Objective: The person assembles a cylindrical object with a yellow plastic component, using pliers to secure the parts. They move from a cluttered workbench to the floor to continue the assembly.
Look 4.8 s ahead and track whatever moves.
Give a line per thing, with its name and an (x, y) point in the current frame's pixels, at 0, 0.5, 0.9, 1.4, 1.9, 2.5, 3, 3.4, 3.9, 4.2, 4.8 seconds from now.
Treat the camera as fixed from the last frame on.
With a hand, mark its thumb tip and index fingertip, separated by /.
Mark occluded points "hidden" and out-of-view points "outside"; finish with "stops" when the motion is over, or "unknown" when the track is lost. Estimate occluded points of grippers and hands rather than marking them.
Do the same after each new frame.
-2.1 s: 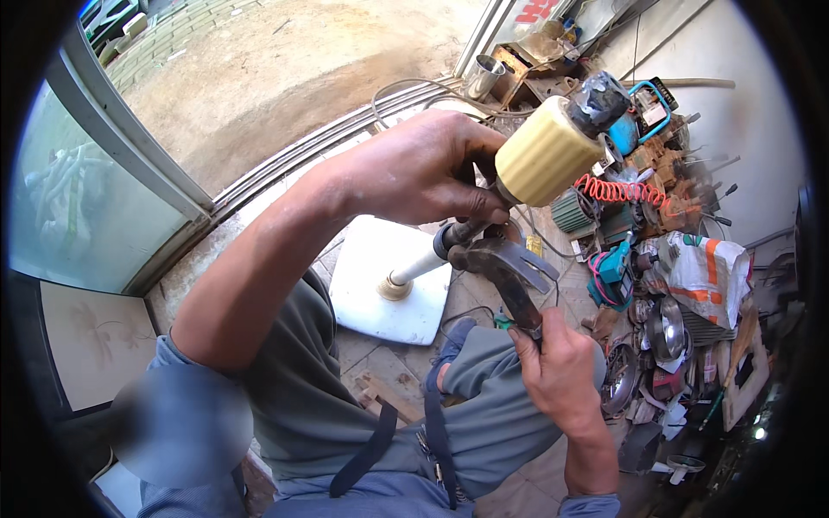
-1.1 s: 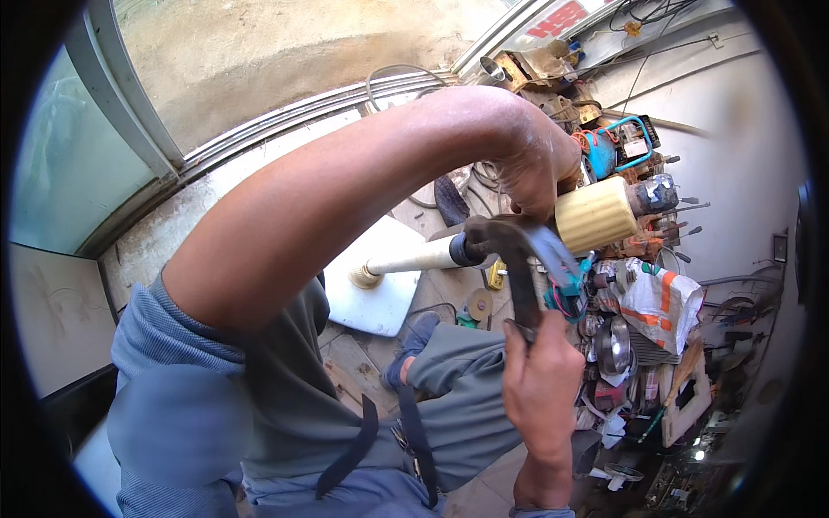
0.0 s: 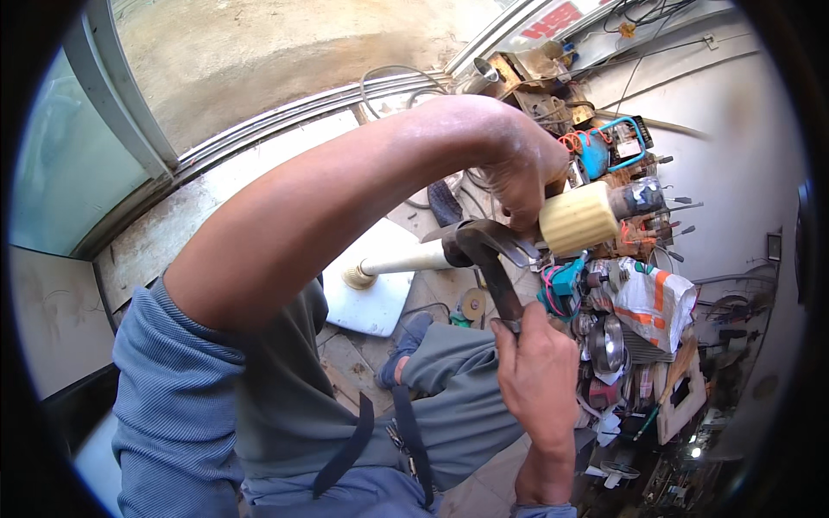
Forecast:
fan stand with white base and yellow collar: (451, 251) (451, 251) (451, 247) (448, 248) (456, 252) (472, 246) (473, 249) (467, 250) (478, 255) (462, 256) (463, 250)
claw hammer: (500, 282) (496, 278) (499, 280) (497, 281) (503, 293) (511, 281) (525, 275) (507, 278) (391, 337) (367, 336) (348, 349)
left hand: (521, 238)/(533, 217) (520, 233)/(533, 218) (521, 233)/(534, 213) (520, 237)/(531, 216) (518, 246)/(530, 219) (501, 238)/(513, 212) (493, 236)/(505, 206) (485, 237)/(502, 209) (494, 247)/(495, 217) (489, 240)/(478, 229) (489, 216)/(467, 229)
right hand: (499, 326)/(523, 333) (498, 324)/(523, 327) (499, 325)/(523, 333) (502, 324)/(523, 327) (499, 333)/(523, 338) (514, 318)/(533, 323) (521, 311)/(538, 316) (516, 308)/(533, 313) (387, 333)/(389, 342) (360, 331)/(359, 338) (342, 350)/(346, 358)

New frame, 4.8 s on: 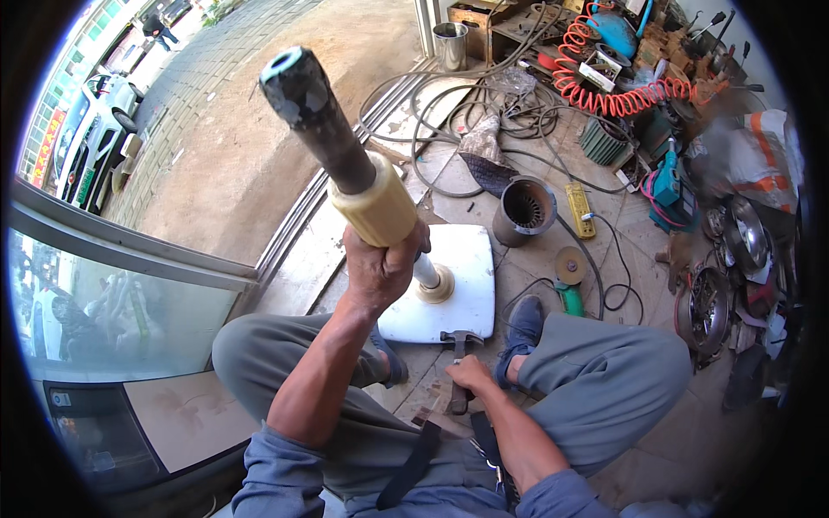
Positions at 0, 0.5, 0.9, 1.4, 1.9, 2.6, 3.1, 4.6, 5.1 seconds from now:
fan stand with white base and yellow collar: (412, 255) (402, 201) (385, 108) (386, 77) (367, 102) (331, 160) (330, 187) (399, 227) (395, 225)
left hand: (410, 209)/(417, 228) (385, 132)/(388, 157) (383, 39)/(386, 66) (388, 20)/(387, 39) (351, 30)/(354, 40) (294, 72)/(300, 83) (284, 83)/(295, 96) (427, 177)/(431, 189) (426, 198)/(429, 188)
right hand: (447, 368)/(459, 372) (448, 388)/(460, 383) (450, 382)/(460, 379) (449, 378)/(459, 374) (445, 385)/(449, 380) (647, 285)/(646, 288) (627, 290)/(629, 290) (425, 260)/(428, 251) (416, 241)/(419, 234)

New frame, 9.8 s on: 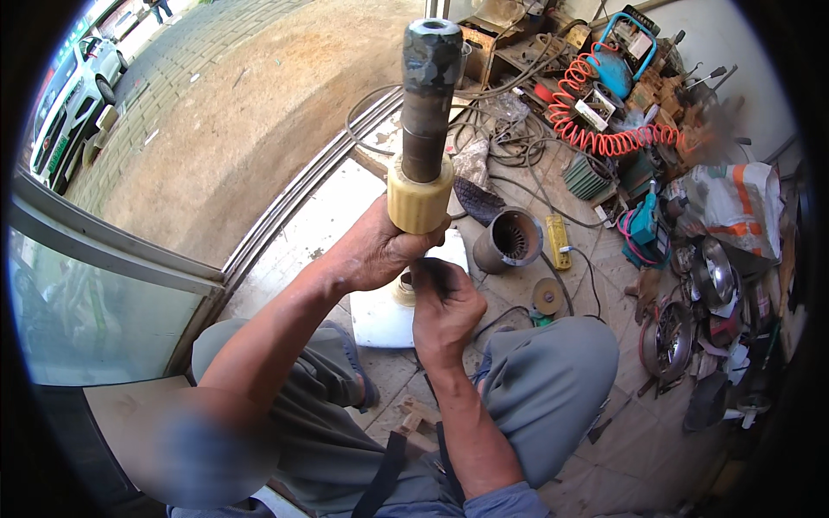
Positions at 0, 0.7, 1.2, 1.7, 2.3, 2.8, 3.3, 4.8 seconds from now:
fan stand with white base and yellow collar: (412, 256) (417, 248) (417, 248) (414, 246) (410, 248) (413, 250) (422, 248) (311, 225)
left hand: (444, 236)/(444, 220) (442, 226)/(433, 225) (440, 218)/(429, 228) (444, 212)/(445, 212) (423, 200)/(417, 226) (416, 203)/(414, 224) (415, 202)/(409, 223) (271, 152)/(279, 176)
right hand: (417, 265)/(419, 262) (411, 265)/(417, 264) (406, 266)/(410, 266) (404, 271)/(413, 266) (406, 270)/(413, 261) (416, 293)/(417, 297) (468, 319)/(469, 319) (509, 343)/(519, 349)

